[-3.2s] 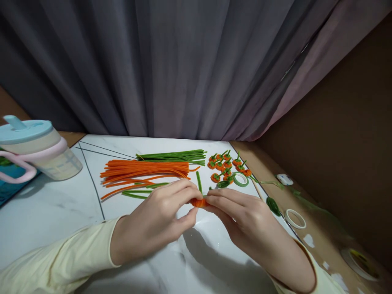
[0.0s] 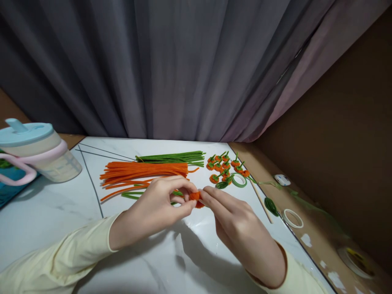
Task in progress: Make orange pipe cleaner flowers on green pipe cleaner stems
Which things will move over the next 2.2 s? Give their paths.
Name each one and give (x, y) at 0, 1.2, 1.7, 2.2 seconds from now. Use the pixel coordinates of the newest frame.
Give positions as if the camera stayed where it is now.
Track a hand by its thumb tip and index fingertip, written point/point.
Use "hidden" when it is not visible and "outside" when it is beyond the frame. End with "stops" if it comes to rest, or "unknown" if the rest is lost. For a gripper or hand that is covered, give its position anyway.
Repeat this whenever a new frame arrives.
orange pipe cleaner flower with green stem: (197, 198) (199, 183) (197, 181) (197, 188)
left hand: (194, 201)/(200, 198) (194, 172)/(198, 180) (197, 175)/(198, 187) (198, 179)/(199, 191)
right hand: (216, 202)/(197, 195) (205, 188)/(195, 181) (204, 175)/(201, 191) (203, 187)/(197, 194)

